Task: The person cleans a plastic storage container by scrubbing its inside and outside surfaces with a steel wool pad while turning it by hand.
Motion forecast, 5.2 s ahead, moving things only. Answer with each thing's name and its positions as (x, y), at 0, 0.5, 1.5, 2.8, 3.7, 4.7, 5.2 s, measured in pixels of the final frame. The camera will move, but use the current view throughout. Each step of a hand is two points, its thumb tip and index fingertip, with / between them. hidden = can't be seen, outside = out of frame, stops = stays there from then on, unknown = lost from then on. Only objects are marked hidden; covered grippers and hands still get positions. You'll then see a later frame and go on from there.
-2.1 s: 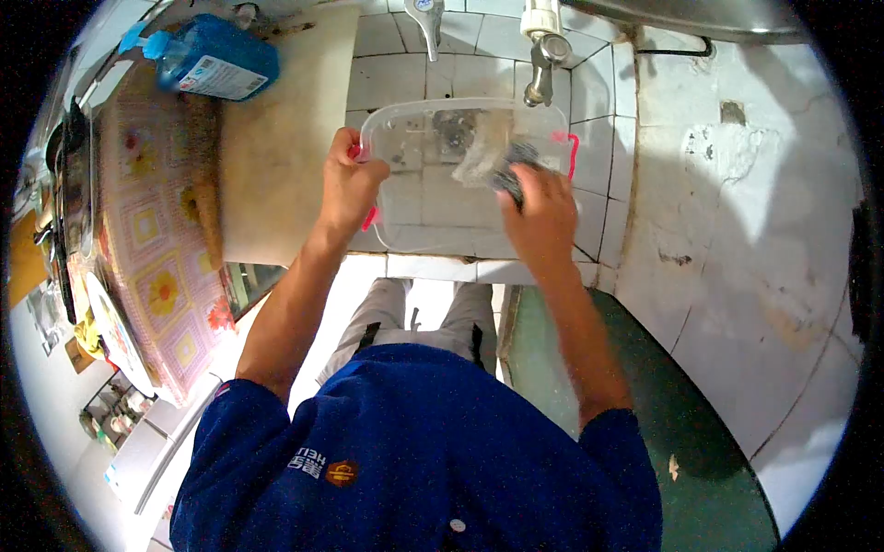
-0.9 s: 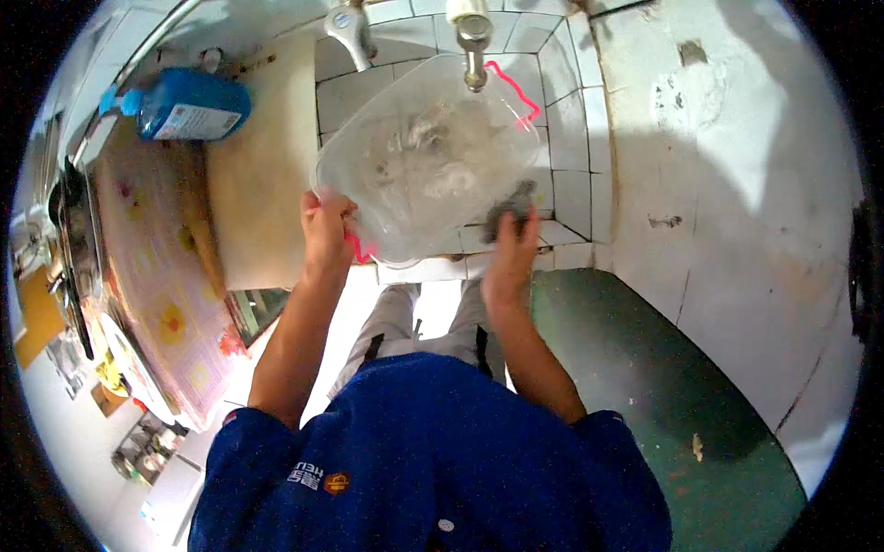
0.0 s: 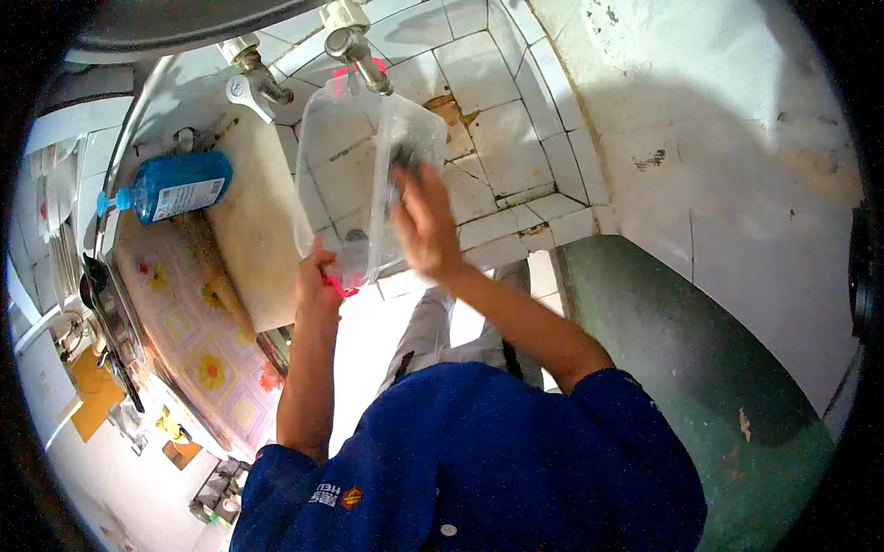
clear plastic container with pink handles: (365, 177) (364, 174) (362, 164) (374, 157) (383, 162) (395, 171) (375, 173)
steel wool pad: (402, 168) (393, 175) (392, 140) (398, 188) (461, 167) (493, 172) (481, 147)
left hand: (332, 246)/(324, 230) (329, 250)/(326, 233) (322, 246)/(327, 225) (339, 229)/(348, 220) (351, 226)/(359, 224) (351, 208)/(352, 200) (356, 224)/(353, 207)
right hand: (397, 206)/(399, 171) (391, 208)/(390, 171) (384, 179)/(390, 142) (387, 224)/(395, 193) (452, 165)/(463, 157) (475, 194)/(484, 173) (465, 170)/(483, 138)

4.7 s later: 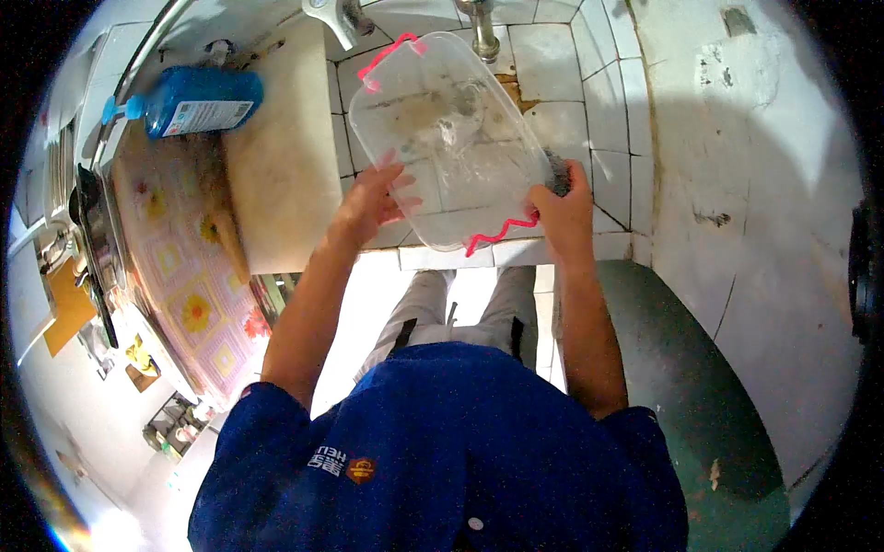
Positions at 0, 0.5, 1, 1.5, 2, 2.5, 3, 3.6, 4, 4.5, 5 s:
clear plastic container with pink handles: (453, 141) (437, 138) (420, 133) (422, 132) (439, 153) (432, 158) (419, 158) (445, 145) (436, 147) stops
steel wool pad: (558, 174) (570, 152) (466, 118) (441, 171) (552, 148) (519, 111) (469, 75) (557, 126) (545, 104) (515, 138) (531, 147)
left hand: (393, 167)/(391, 157) (395, 185)/(391, 164) (386, 189)/(371, 166) (382, 183)/(363, 157) (398, 188)/(393, 162) (383, 182)/(386, 160) (378, 184)/(378, 161) (414, 183)/(411, 165) (405, 187)/(406, 173) (401, 181)/(403, 171) (398, 184)/(405, 176)
right hand: (534, 190)/(547, 171) (545, 168)/(575, 143) (475, 150)/(473, 133) (448, 188)/(434, 155) (559, 167)/(559, 137) (524, 132)/(515, 113) (480, 95)/(465, 74) (546, 142)/(556, 116) (532, 133)/(542, 108) (499, 164)/(515, 133) (524, 152)/(539, 137)

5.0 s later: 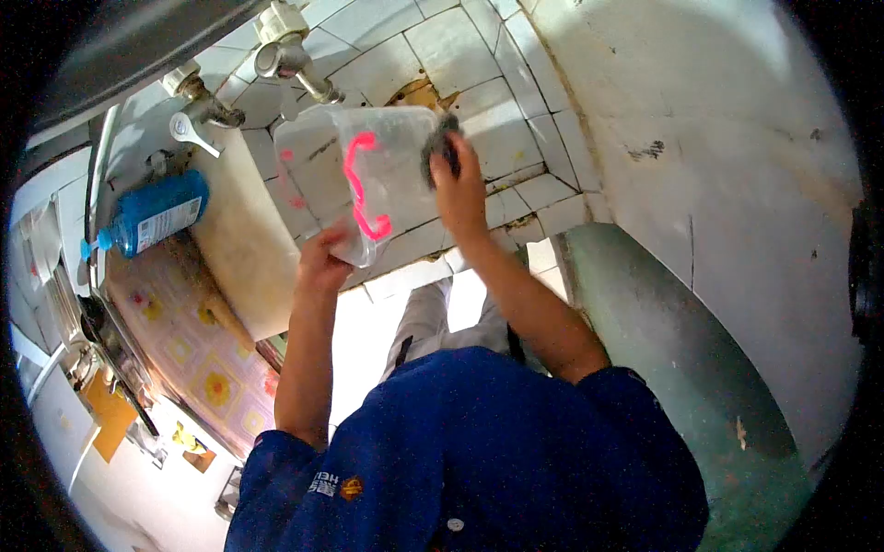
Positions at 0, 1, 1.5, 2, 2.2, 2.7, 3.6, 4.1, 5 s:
clear plastic container with pink handles: (365, 177) (349, 153) (368, 176) (373, 187) (377, 191) (373, 203) (351, 202) (358, 193) (359, 181)
steel wool pad: (441, 149) (444, 140) (437, 134) (452, 167) (439, 108) (458, 142) (445, 228) hidden hidden
left hand: (340, 228)/(348, 216) (351, 215)/(347, 219) (345, 237)/(347, 232) (349, 238)/(358, 231) (347, 238)/(356, 227) (337, 244)/(349, 230) (323, 248)/(326, 214) (325, 235)/(334, 214) (319, 234)/(324, 210)
right hand: (434, 158)/(446, 136) (427, 151)/(445, 135) (430, 114)/(427, 116) (445, 155)/(443, 155) (433, 107)/(434, 109) (452, 131)/(452, 122) (453, 203)/(436, 197) (419, 172)/(412, 166) (409, 173)/(395, 169)

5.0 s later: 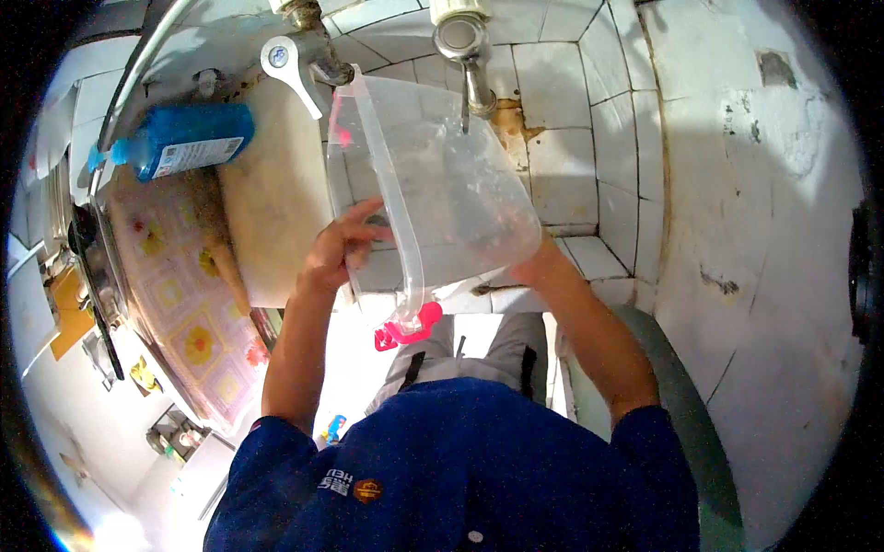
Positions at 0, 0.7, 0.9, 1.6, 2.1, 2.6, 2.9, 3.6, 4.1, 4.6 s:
clear plastic container with pink handles: (428, 186) (443, 209) (436, 191) (419, 180) (427, 190) (437, 200) (427, 196) (442, 201) (437, 196) (436, 193)
steel wool pad: hidden (503, 121) (507, 139) (520, 206) (474, 218) (455, 251) (452, 252) hidden hidden hidden
left hand: (369, 229)/(379, 202) (376, 235)/(387, 211) (375, 225)/(383, 198) (353, 217)/(359, 187) (364, 211)/(365, 185) (376, 226)/(374, 199) (362, 217)/(360, 189) (377, 232)/(380, 196) stops
right hand: (493, 205)/(475, 193) (508, 125)/(485, 120) (474, 183)/(453, 178) (514, 192)/(493, 187) (479, 252)/(479, 210) (453, 253)/(455, 241) (454, 277)/(444, 241) (496, 155)/(466, 158) (480, 170)/(452, 175) (474, 189)/(448, 196)

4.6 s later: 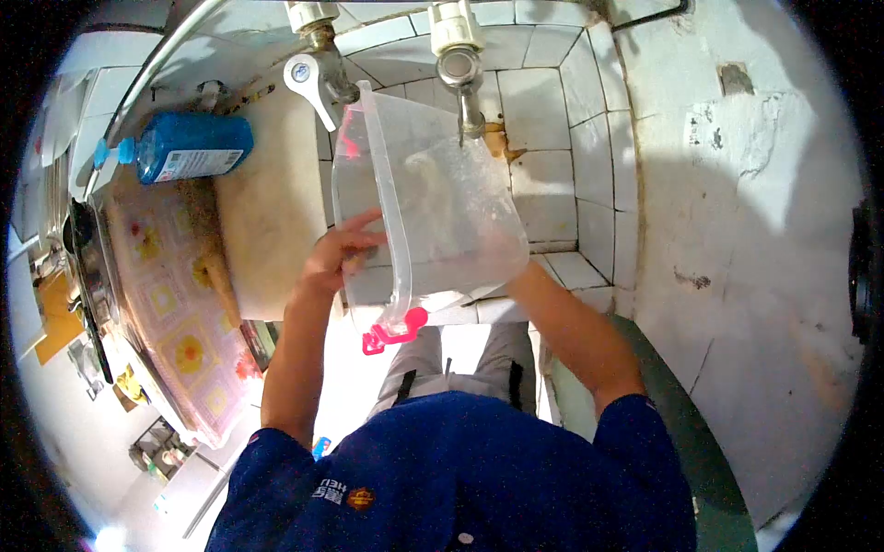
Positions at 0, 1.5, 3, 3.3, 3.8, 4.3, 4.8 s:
clear plastic container with pink handles: (425, 210) (451, 204) (442, 205) (434, 209) (432, 206) (437, 213) (440, 218)
steel wool pad: hidden (534, 279) (546, 221) (533, 235) (545, 203) (536, 200) (503, 248)
left hand: (369, 240)/(378, 213) (398, 230)/(405, 221) (393, 241)/(394, 218) (392, 238)/(391, 219) (384, 242)/(384, 220) stops
right hand: (461, 205)/(437, 212) (555, 263)/(542, 248) (546, 220)/(541, 213) (540, 233)/(535, 222) (555, 197)/(540, 192) (562, 197)/(536, 185) (529, 211)/(501, 202)

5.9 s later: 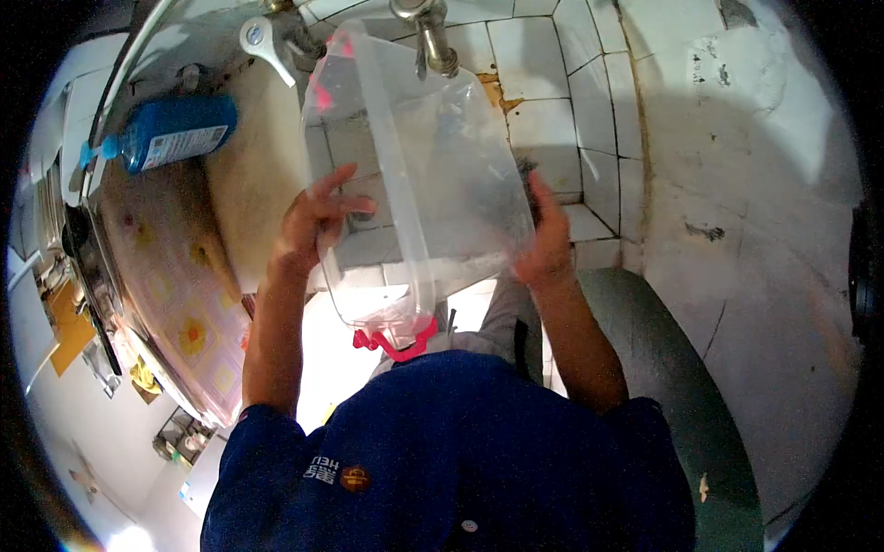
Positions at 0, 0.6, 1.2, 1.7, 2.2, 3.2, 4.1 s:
clear plastic container with pink handles: (412, 186) (368, 255) (256, 314) (218, 332) (125, 320) (150, 300) (148, 287)
steel wool pad: (526, 196) (485, 269) (418, 319) (371, 398) (329, 383) (315, 305) (320, 310)
left hand: (338, 204)/(349, 175) (302, 266)/(314, 226) (190, 327)/(187, 272) (153, 325)/(150, 272) (141, 268)/(142, 229) (178, 273)/(180, 241) (190, 268)/(189, 238)
right hand: (515, 184)/(489, 178) (465, 237)/(442, 238) (379, 302)/(342, 260) (298, 367)/(269, 296) (313, 430)/(274, 331) (304, 353)/(288, 245) (311, 361)/(282, 246)

